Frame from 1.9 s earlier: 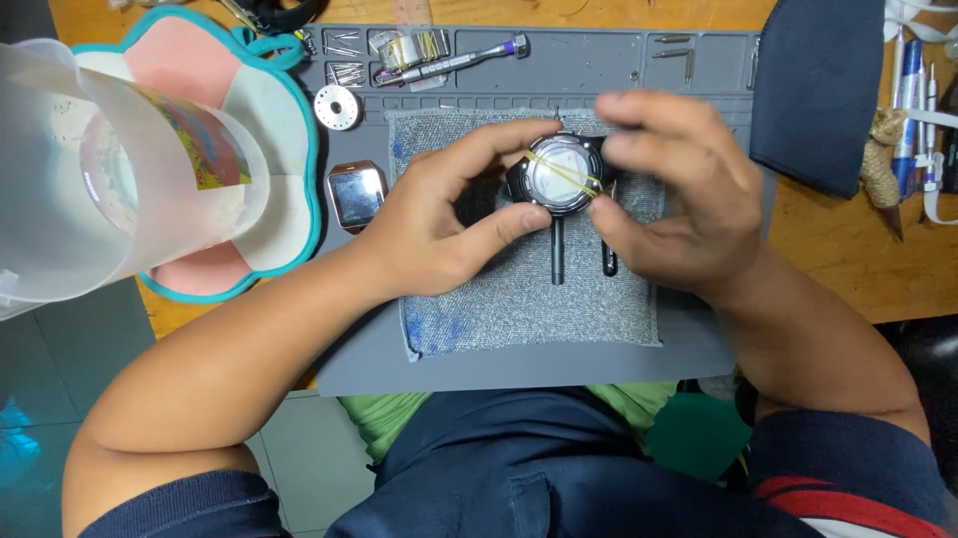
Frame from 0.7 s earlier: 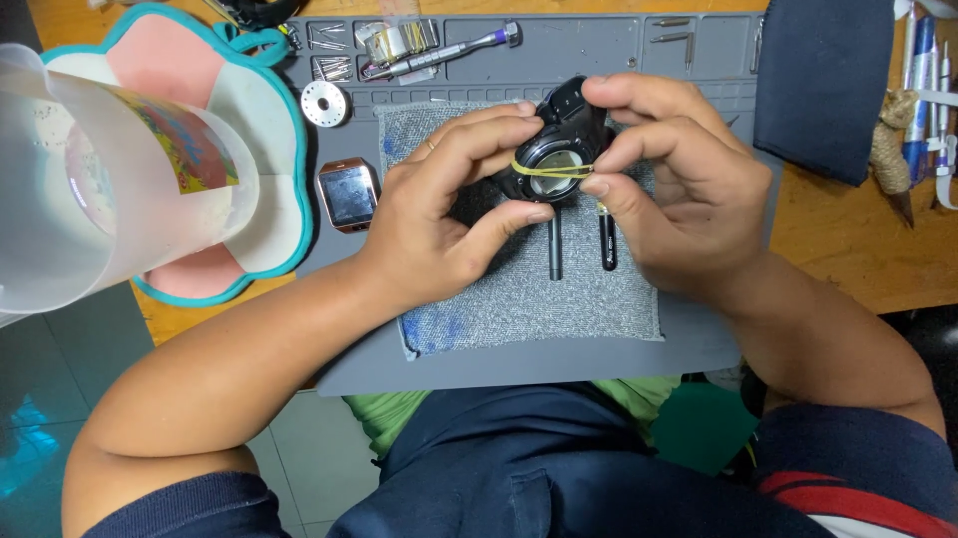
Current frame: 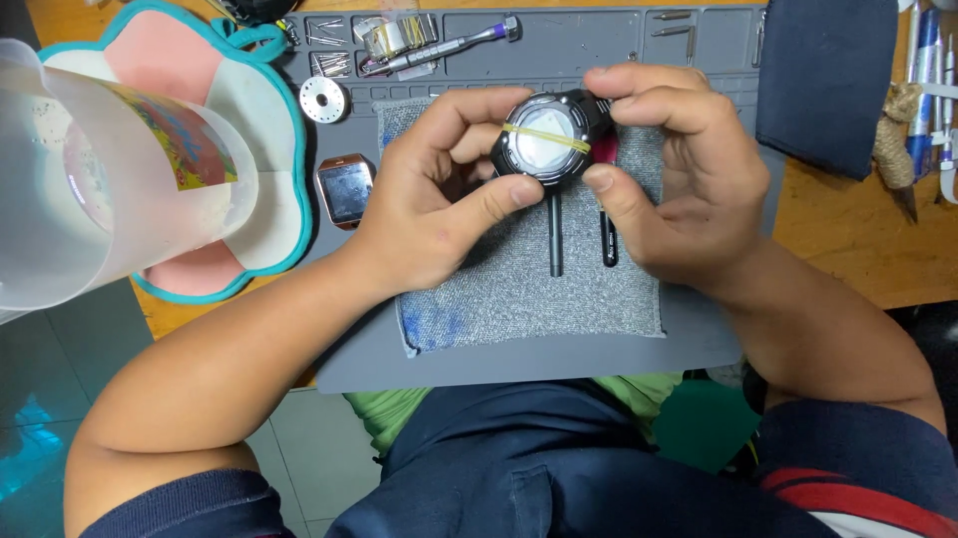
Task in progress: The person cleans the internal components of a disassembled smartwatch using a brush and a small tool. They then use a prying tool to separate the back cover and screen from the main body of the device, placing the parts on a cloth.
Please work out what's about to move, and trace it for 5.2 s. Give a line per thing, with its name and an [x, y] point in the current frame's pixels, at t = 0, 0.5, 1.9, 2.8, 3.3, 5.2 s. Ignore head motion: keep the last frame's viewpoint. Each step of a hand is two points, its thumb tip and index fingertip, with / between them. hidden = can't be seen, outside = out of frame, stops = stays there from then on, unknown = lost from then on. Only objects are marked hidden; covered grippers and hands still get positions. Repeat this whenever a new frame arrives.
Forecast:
black digital watch with yellow rubber band: [546, 139] [557, 153] [562, 173] [564, 176] [551, 123] hidden
left hand: [534, 191]/[526, 102] [536, 192]/[545, 108] [537, 221]/[515, 145] [543, 223]/[510, 163] [525, 169]/[509, 105] [522, 230]/[500, 220]
right hand: [595, 160]/[622, 115] [573, 194]/[583, 111] [596, 196]/[588, 116] [604, 194]/[593, 121] [602, 143]/[589, 92] unknown

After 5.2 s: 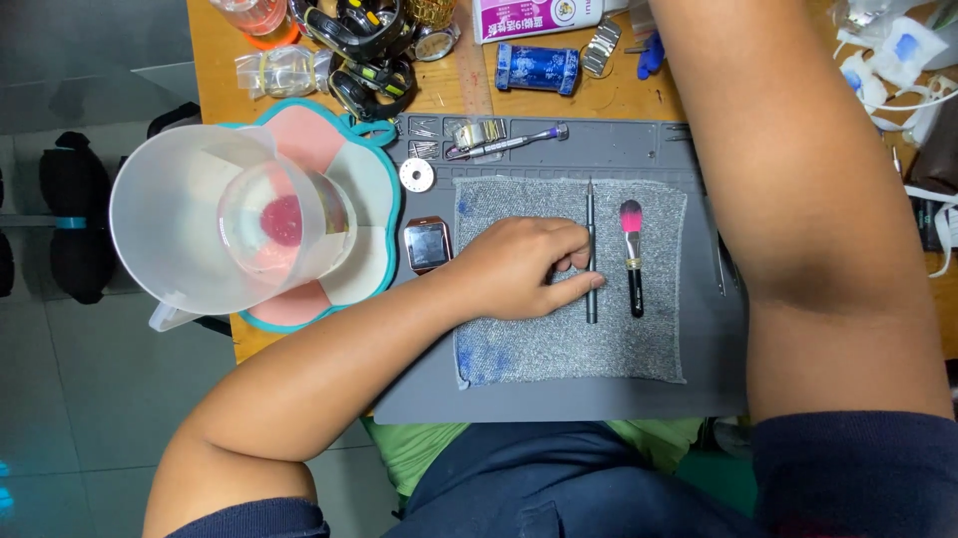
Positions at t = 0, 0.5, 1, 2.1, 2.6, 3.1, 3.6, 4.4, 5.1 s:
rose-gold and brown smartwatch body: [427, 244] [427, 244] [427, 244] [578, 337] [564, 343] [532, 358] [531, 367] [577, 391] [585, 239]
dark grey pen screwdriver: [591, 251] [591, 251] [591, 251] [615, 276] [693, 209] [808, 317] [922, 321] [727, 170] [799, 205]
left hand: [594, 278]/[574, 270] [598, 277]/[576, 269] [603, 307]/[583, 281] [600, 347]/[614, 304] [590, 354]/[606, 315] [564, 365]/[564, 323] [561, 373]/[568, 331] [610, 397]/[622, 352] [638, 242]/[642, 235]

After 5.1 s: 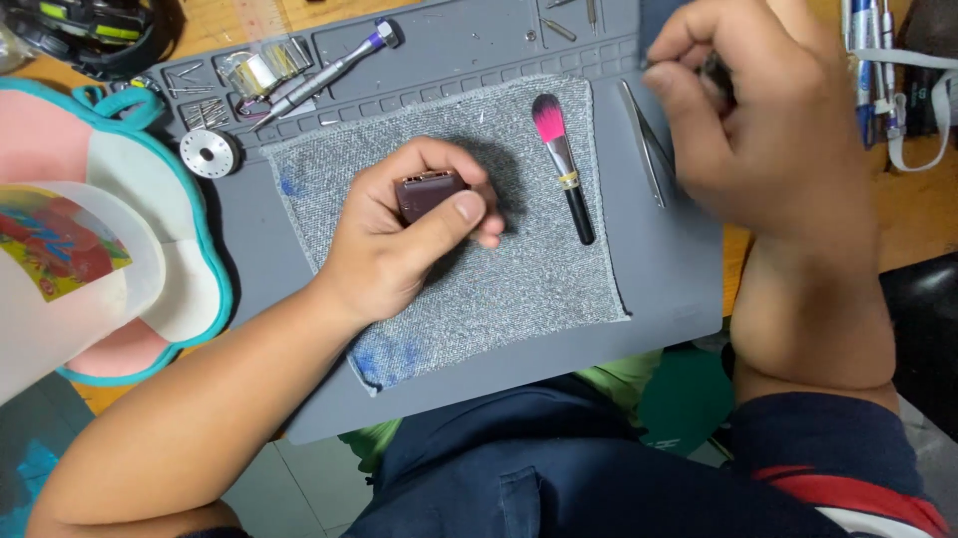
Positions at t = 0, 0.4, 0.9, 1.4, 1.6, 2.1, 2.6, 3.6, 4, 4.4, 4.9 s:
rose-gold and brown smartwatch body: [431, 196] [453, 228] [486, 260] [478, 258] [477, 258] [479, 258] [483, 259] [472, 245] [470, 242] [465, 241] [472, 246]
dark grey pen screwdriver: [716, 75] [567, 211] [578, 206] [571, 192] [570, 188] [568, 192] [576, 194] [569, 213] [558, 201] [556, 196] [557, 192]
small metal screwdriver bit: hidden hidden hidden hidden [621, 115] [663, 100] [640, 125] [644, 197] [652, 178] [660, 160] hidden
left hand: [475, 200]/[484, 185] [516, 243]/[516, 173] [544, 279]/[553, 258] [532, 267]/[540, 245] [534, 269]/[542, 246] [534, 267]/[542, 245] [536, 268]/[545, 246] [526, 239]/[526, 214] [523, 237]/[526, 211] [519, 233]/[519, 209] [508, 229]/[510, 204]
right hand: [662, 74]/[664, 79] [575, 209]/[571, 201] [674, 159]/[705, 133] [641, 98]/[613, 100] [636, 107]/[637, 100] [682, 96]/[674, 69] [653, 127]/[642, 96] [671, 194]/[654, 179] [697, 138]/[683, 124] [679, 145]/[670, 151] [655, 151]/[633, 150]

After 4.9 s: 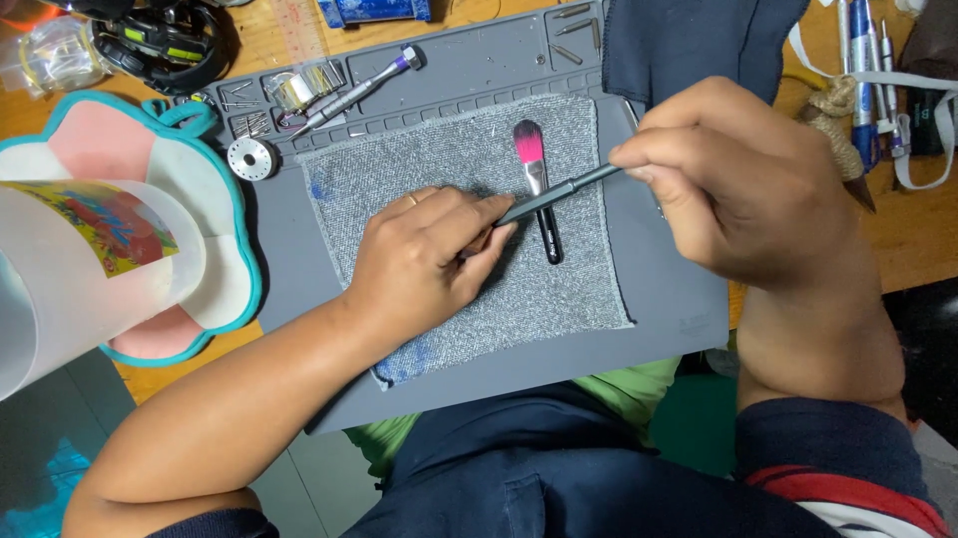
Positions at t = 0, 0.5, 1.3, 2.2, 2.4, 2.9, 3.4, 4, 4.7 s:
rose-gold and brown smartwatch body: [476, 244] [418, 203] [432, 224] [468, 206] [459, 206] [459, 196] [461, 199] [450, 179] [451, 189]
dark grey pen screwdriver: [554, 194] [472, 101] [492, 150] [649, 174] [656, 159] [633, 203] [623, 213] [640, 221] [610, 254]
pink-bristled brush: [539, 185] [534, 186] hidden [681, 69] stops
small metal screwdriver bit: hidden hidden hidden [507, 178] [511, 168] [487, 185] [481, 187] [488, 204] [474, 222]
left hand: [510, 229]/[512, 206] [468, 188]/[465, 167] [485, 218]/[486, 191] [479, 230]/[486, 155] [475, 226]/[456, 168] [473, 209]/[479, 168] [473, 210]/[487, 166] [435, 173]/[462, 126] [456, 177]/[457, 149]
right hand: [642, 157]/[622, 155] [526, 247]/[531, 216] [574, 130]/[569, 127] [574, 179]/[572, 154] [582, 168]/[576, 143] [575, 216]/[562, 182] [563, 225]/[548, 192] [579, 225]/[566, 194] [551, 259]/[536, 223]

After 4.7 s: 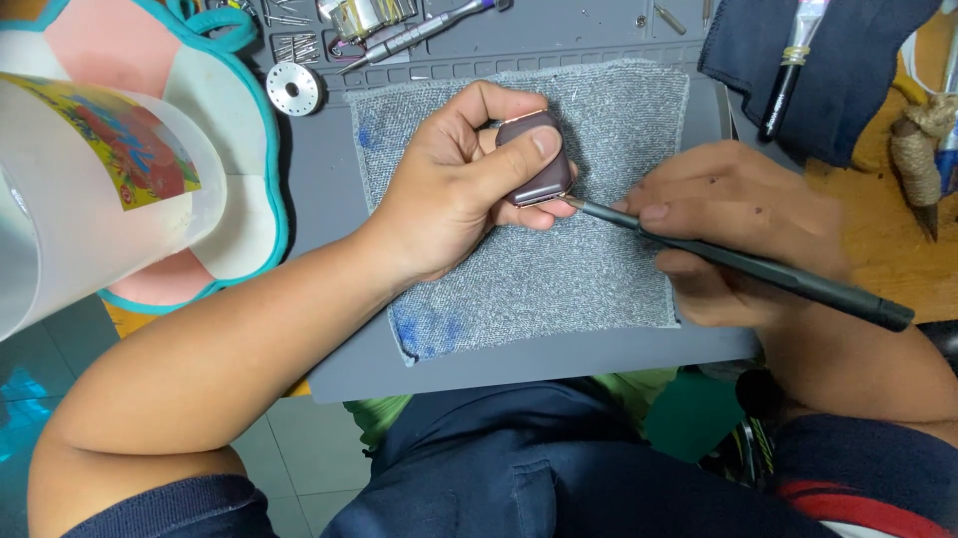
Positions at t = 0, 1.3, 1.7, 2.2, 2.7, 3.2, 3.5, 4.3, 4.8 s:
rose-gold and brown smartwatch body: [534, 158] [495, 144] [500, 158] [512, 170] [507, 169] [509, 166] [512, 164] [554, 153] [561, 153]
dark grey pen screwdriver: [741, 262] [583, 291] [629, 306] [665, 293] [659, 295] [649, 301] [645, 303] [767, 255] [803, 220]
small metal screwdriver bit: [572, 202] [517, 187] [523, 206] [546, 216] hidden hidden hidden hidden [623, 168]
left hand: [549, 146]/[545, 113] [505, 109]/[516, 98] [513, 113]/[527, 114] [517, 132]/[533, 118] [512, 129]/[528, 115] [513, 126]/[528, 113] [516, 127]/[531, 110] [552, 188]/[575, 101] [560, 194]/[577, 88]
right hand: [663, 258]/[647, 213] [552, 276]/[552, 261] [573, 278]/[570, 251] [541, 232]/[595, 245] [559, 217]/[584, 239] [557, 206]/[585, 234] [559, 204]/[588, 247] [620, 205]/[666, 204] [638, 183]/[693, 167]

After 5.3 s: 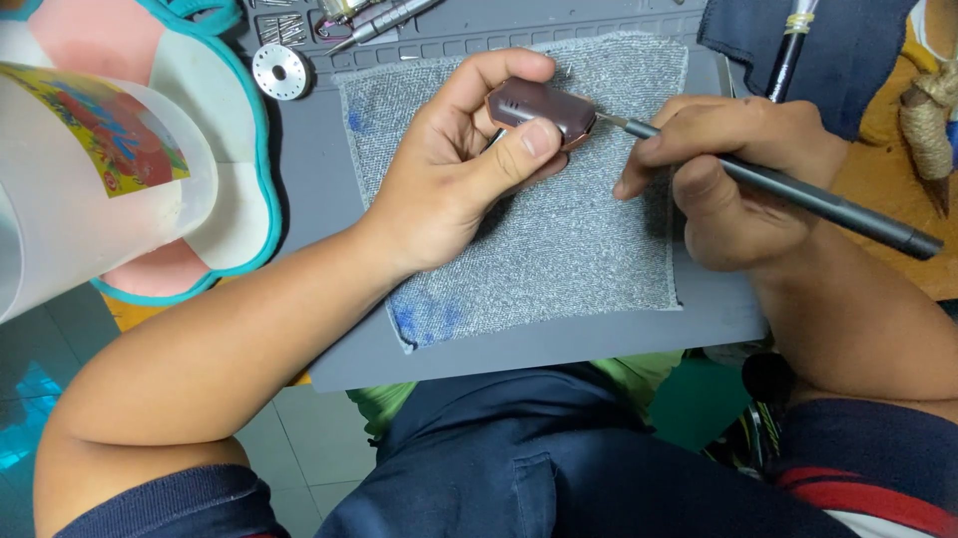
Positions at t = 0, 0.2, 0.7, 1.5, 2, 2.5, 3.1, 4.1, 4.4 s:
rose-gold and brown smartwatch body: [540, 111] [516, 78] [518, 92] [583, 245] [584, 254] stops
dark grey pen screwdriver: [775, 184] [719, 244] [629, 179] [682, 114] [667, 112] [663, 111] [632, 131] [682, 112] [687, 105]
silver square battery: [516, 142] [521, 142] [553, 148] [646, 54] [624, 67] [642, 57] hidden [645, 63] [647, 69]
small metal screwdriver bit: [611, 118] [616, 100] [629, 55] hidden hidden hidden hidden hidden hidden
left hand: [545, 137]/[551, 74] [504, 101]/[520, 49] [499, 112]/[522, 54] [592, 289]/[602, 224] [590, 294]/[601, 233] stops
right hand: [692, 170]/[648, 159] [629, 202]/[625, 189] [543, 171]/[603, 148] [637, 89]/[688, 51] [615, 92]/[663, 59] [634, 86]/[679, 56] [602, 93]/[609, 87] [679, 108]/[682, 81] [668, 84]/[688, 80]

